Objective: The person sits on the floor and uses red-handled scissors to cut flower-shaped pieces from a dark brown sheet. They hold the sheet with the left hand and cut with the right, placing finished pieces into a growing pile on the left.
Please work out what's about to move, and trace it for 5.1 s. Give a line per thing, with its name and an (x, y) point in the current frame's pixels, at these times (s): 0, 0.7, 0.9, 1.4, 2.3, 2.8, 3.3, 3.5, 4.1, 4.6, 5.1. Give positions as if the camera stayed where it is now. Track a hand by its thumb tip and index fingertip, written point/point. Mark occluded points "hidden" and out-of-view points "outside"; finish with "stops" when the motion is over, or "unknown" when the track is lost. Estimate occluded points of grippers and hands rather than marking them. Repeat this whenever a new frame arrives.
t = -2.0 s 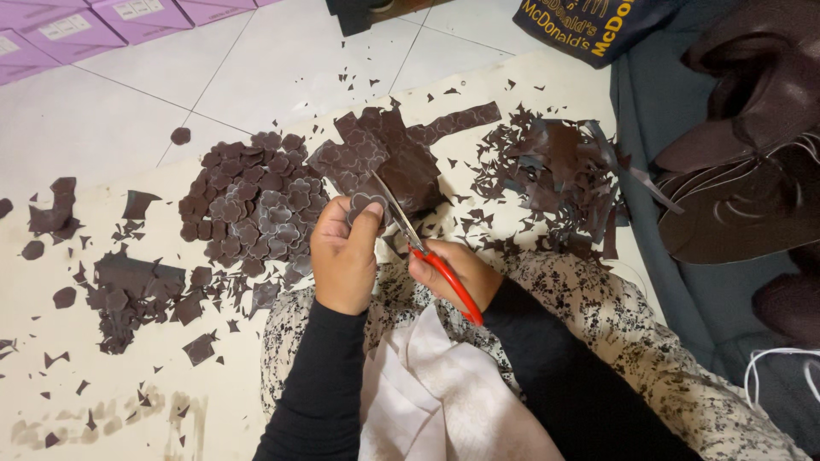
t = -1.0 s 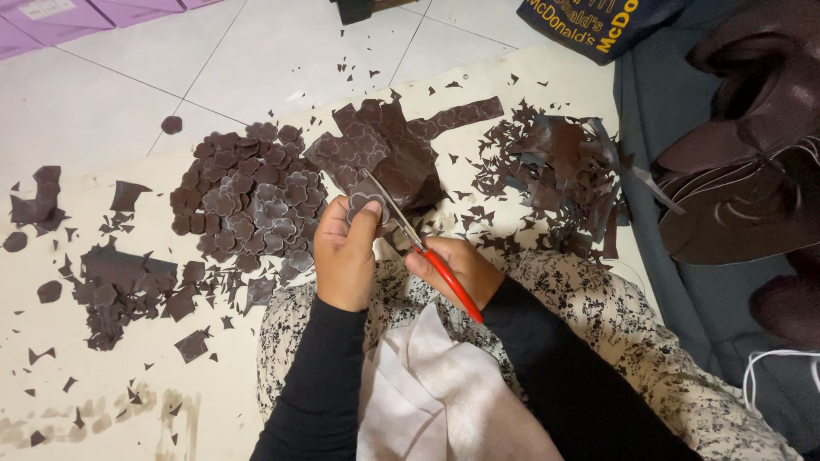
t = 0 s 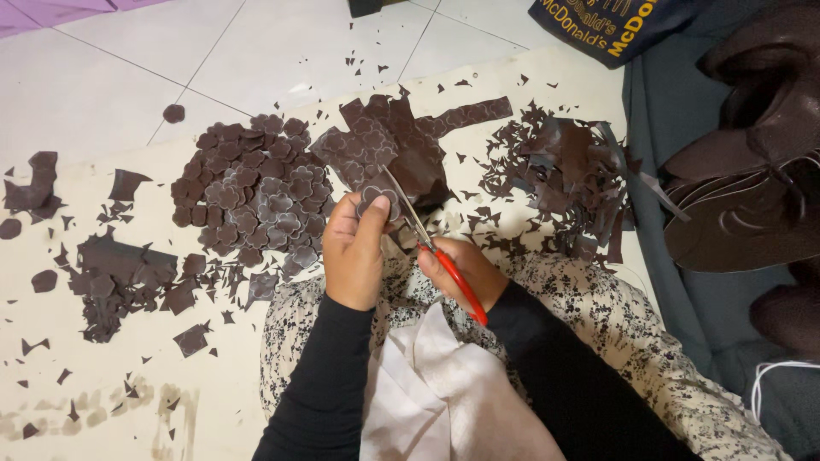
brown flower-shaped piece: (379, 201) (376, 200) (367, 201) (367, 201) (365, 199) (356, 197) (376, 200) (379, 199) (360, 204) (363, 198) (377, 201)
left hand: (380, 203)/(387, 201) (382, 202)/(386, 203) (374, 204)/(375, 207) (375, 204)/(378, 208) (375, 203)/(377, 210) (364, 201)/(368, 201) (381, 207)/(385, 201) (385, 205)/(391, 199) (368, 210)/(372, 209) (368, 200)/(374, 206) (378, 201)/(380, 206)

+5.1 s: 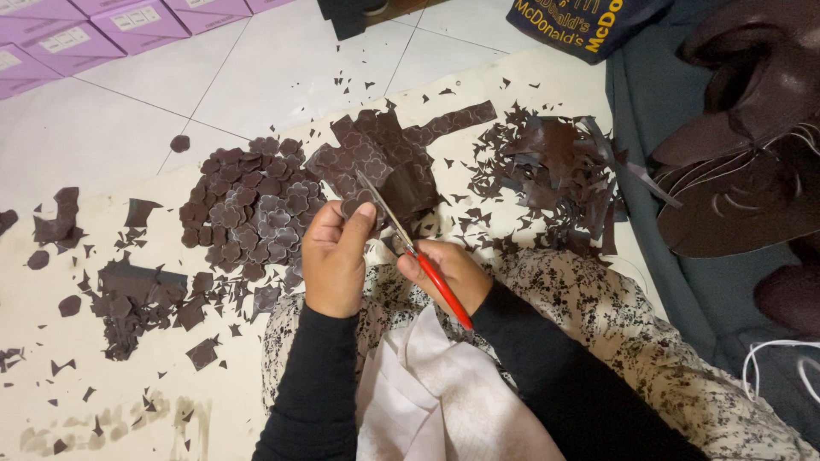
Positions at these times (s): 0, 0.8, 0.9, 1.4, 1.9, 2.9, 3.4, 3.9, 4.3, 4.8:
left hand: (364, 210)/(367, 215) (352, 217)/(352, 227) (351, 218)/(351, 225) (354, 222)/(359, 226) (375, 217)/(371, 217) (372, 216)/(380, 212) stops
right hand: (399, 260)/(416, 277) (394, 271)/(422, 288) (392, 271)/(422, 287) (393, 269)/(417, 290) (414, 251)/(419, 280) (409, 264)/(420, 271) (407, 256)/(427, 276) (406, 266)/(425, 274) (409, 256)/(433, 278) (407, 264)/(428, 274)

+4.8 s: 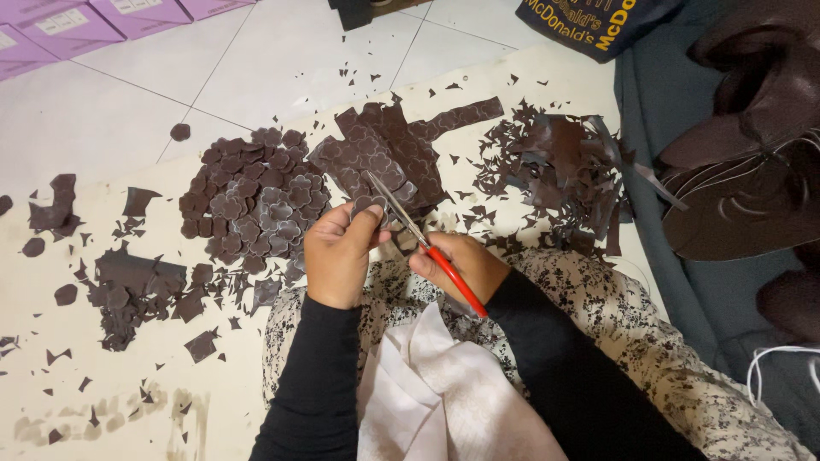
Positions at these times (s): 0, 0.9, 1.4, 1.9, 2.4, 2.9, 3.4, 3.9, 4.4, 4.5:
red-handled scissors: (425, 245) (426, 242) (448, 213) (466, 204) (499, 212) (468, 223) (475, 214) (482, 202) (491, 193) (487, 193)
brown strip with flower outlines: (456, 305) (456, 305) (456, 305) (456, 305) (456, 305) (452, 258) (415, 236) (407, 246) (398, 258) (399, 266)
left hand: (372, 210)/(380, 205) (372, 212)/(380, 209) (357, 215)/(367, 207) (324, 208)/(277, 196) (425, 261)/(414, 247) (476, 293)/(437, 244) (454, 250)/(421, 233) (489, 250)/(491, 234) (450, 240)/(467, 241) (450, 242)/(468, 242)
right hand: (411, 261)/(432, 271) (409, 263)/(433, 268) (428, 231)/(447, 252) (447, 222)/(469, 243) (475, 235)/(503, 247) (453, 245)/(475, 249) (458, 233)/(479, 247) (460, 217)/(472, 227) (463, 212)/(469, 210) (457, 219)/(466, 215)

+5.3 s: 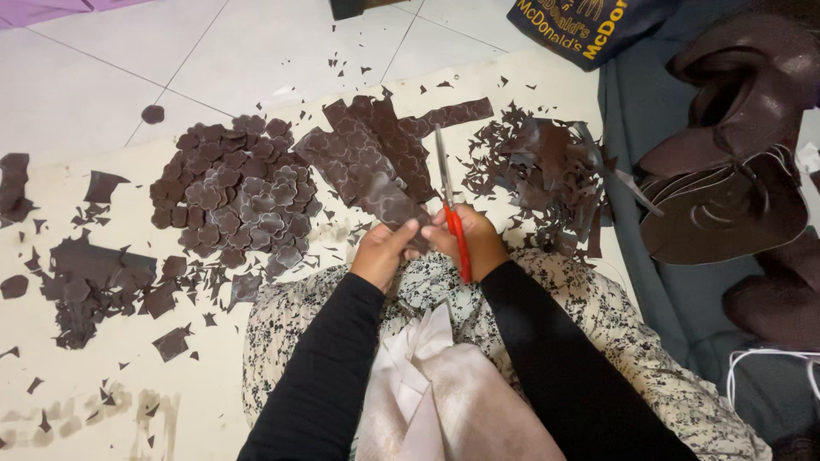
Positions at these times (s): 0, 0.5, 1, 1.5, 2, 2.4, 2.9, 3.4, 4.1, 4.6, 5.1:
red-handled scissors: (450, 206) (426, 234) (426, 182) (447, 219) (419, 215) (415, 219) (414, 224) stops
brown strip with flower outlines: (391, 205) (348, 195) (289, 89) (374, 135) (328, 143) (298, 160) (306, 158) (315, 157) (315, 158) (302, 151) (325, 129)
left hand: (414, 218)/(425, 218) (379, 198)/(377, 198) (370, 120)/(378, 132) (412, 157)/(401, 147) (375, 159)/(364, 149) (359, 169)/(347, 157) (364, 170)/(356, 163) (372, 166)/(369, 160) (368, 164)/(362, 157) (354, 169)/(343, 160) (362, 168)/(365, 157)
right hand: (424, 231)/(433, 227) (408, 257)/(422, 256) (408, 212)/(400, 206) (428, 248)/(416, 245) (426, 246)/(402, 235) (417, 241)/(403, 236) (413, 241)/(404, 249) (411, 232)/(403, 248) (408, 233)/(402, 251) (404, 240)/(415, 257) (410, 241)/(405, 250)

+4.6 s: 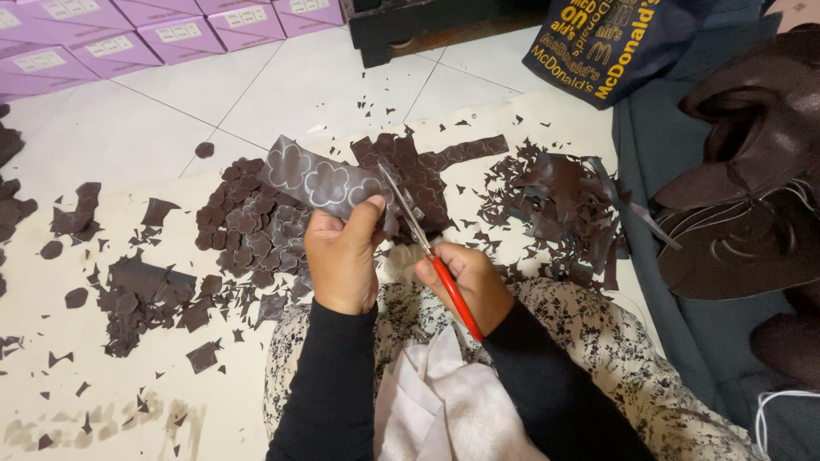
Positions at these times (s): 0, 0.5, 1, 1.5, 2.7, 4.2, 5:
brown strip with flower outlines: (327, 183) (344, 165) (349, 159) (363, 159) (382, 161) (398, 150) (413, 166)
left hand: (374, 199)/(365, 191) (382, 198)/(384, 188) (376, 199)/(378, 188) (388, 205)/(391, 196) (391, 203)/(401, 197) (394, 205)/(405, 197) (380, 205)/(383, 203)

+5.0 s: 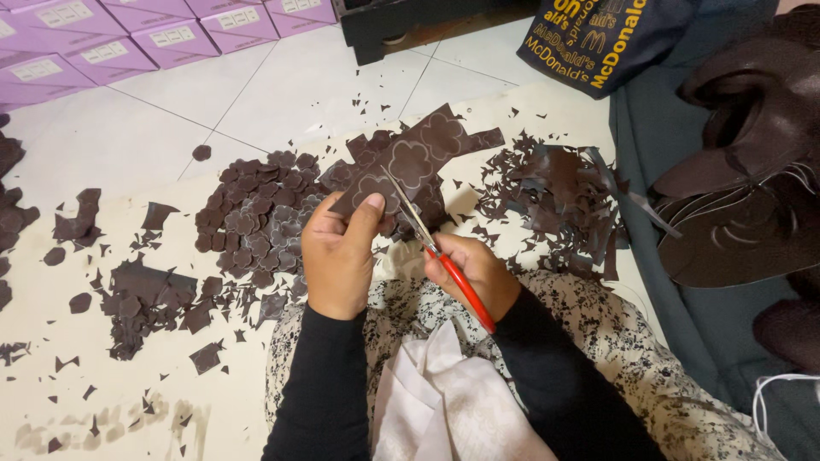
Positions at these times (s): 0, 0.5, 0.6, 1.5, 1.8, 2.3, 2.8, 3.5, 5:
brown strip with flower outlines: (406, 161) (405, 168) (415, 172) (412, 150) (406, 160) (400, 177) (419, 195) (426, 201) (422, 194)
left hand: (374, 202)/(378, 200) (369, 199)/(372, 194) (381, 202)/(383, 199) (386, 198)/(390, 198) (372, 199)/(374, 198) (355, 195)/(360, 196) (373, 201)/(381, 200) (379, 202)/(380, 206) (372, 198)/(374, 199)
right hand: (429, 266)/(429, 271) (426, 267)/(424, 275) (426, 266)/(426, 276) (425, 256)/(427, 266) (420, 262)/(428, 271) (412, 268)/(421, 277) (420, 262)/(418, 271) stops

